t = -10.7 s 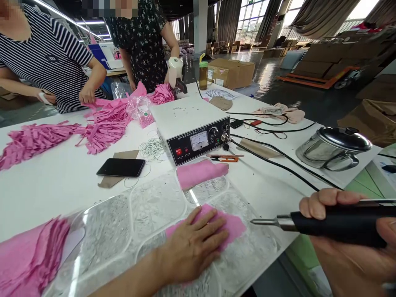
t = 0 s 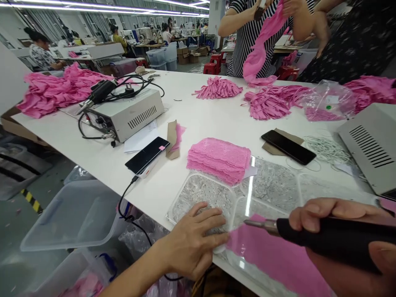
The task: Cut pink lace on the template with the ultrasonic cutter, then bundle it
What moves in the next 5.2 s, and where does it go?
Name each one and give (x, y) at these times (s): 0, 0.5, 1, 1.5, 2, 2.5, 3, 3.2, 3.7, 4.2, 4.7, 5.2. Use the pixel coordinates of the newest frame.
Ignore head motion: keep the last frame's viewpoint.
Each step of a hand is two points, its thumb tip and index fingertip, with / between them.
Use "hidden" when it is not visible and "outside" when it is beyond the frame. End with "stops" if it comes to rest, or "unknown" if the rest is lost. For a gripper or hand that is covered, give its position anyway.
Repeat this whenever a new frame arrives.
black handheld ultrasonic cutter: hidden (389, 234) (374, 229) (368, 227) (361, 233) (344, 241) (336, 240) (335, 242) (335, 239) (331, 241) (313, 248) (383, 238)
left hand: (213, 251)/(233, 240) (240, 261)/(253, 244) (243, 267)/(253, 244) (246, 281)/(251, 246) (226, 281)/(236, 252) (221, 282)/(233, 257) (223, 283)/(233, 258) (222, 283)/(232, 259) (223, 284)/(231, 259) (224, 285)/(233, 260) (224, 283)/(233, 260) (220, 275)/(233, 254)

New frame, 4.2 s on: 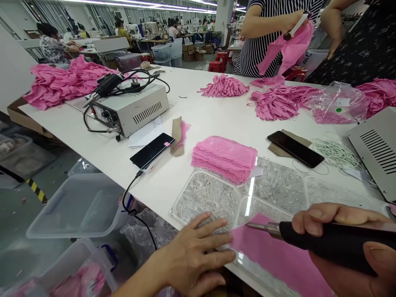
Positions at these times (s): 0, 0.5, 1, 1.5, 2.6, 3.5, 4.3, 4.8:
black handheld ultrasonic cutter: (343, 244) (329, 251) outside outside outside hidden hidden hidden
left hand: (227, 282)/(236, 258) (227, 280)/(237, 258) (223, 271)/(237, 252) (247, 255)/(261, 238) (245, 253)/(259, 236) (237, 247)/(253, 234) (238, 248)/(256, 238) (245, 259)/(265, 253)
right hand: (366, 238)/(339, 227) (343, 245)/(315, 232) outside/(377, 224) outside outside unknown

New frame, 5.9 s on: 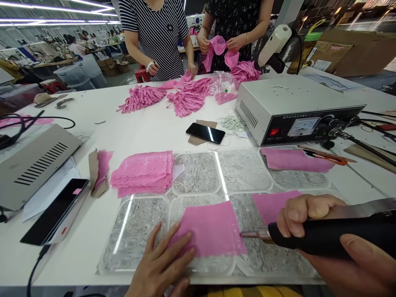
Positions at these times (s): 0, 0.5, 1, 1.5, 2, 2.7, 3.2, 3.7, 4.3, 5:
black handheld ultrasonic cutter: (338, 235) (377, 225) outside (376, 186) outside outside outside outside outside outside
left hand: (182, 269)/(196, 251) (186, 264)/(199, 249) (289, 265)/(285, 240) (292, 263)/(284, 241) (294, 265)/(285, 243) (292, 263)/(286, 245) (292, 266)/(286, 246) (284, 246)/(277, 222) (276, 234)/(272, 210) (273, 233)/(273, 212)
right hand: (347, 234)/(316, 218) (386, 216)/(349, 209) (372, 180)/(351, 173) (350, 177)/(334, 175) (385, 182)/(355, 181) outside/(370, 189) outside/(375, 204) outside (395, 181)/(376, 179) outside

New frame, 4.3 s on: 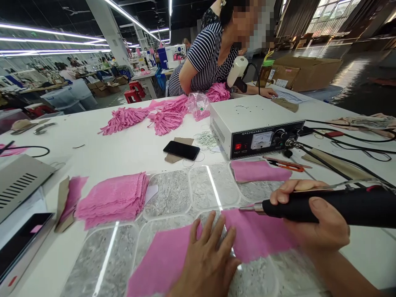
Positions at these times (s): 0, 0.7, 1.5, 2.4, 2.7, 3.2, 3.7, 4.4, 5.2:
black handheld ultrasonic cutter: (329, 205) (358, 203) (394, 202) outside outside outside outside outside hidden
left hand: (239, 255)/(236, 228) (238, 254)/(238, 230) (236, 253)/(237, 231) (226, 249)/(235, 231) (224, 246)/(234, 229) (222, 244)/(233, 229) (222, 244)/(232, 229) (222, 242)/(230, 229) (307, 286)/(291, 278)
right hand: (307, 197)/(299, 195) (328, 192)/(320, 191) (361, 190)/(354, 191) (386, 196)/(376, 198) (387, 201)/(376, 202) outside/(393, 204) outside outside unknown

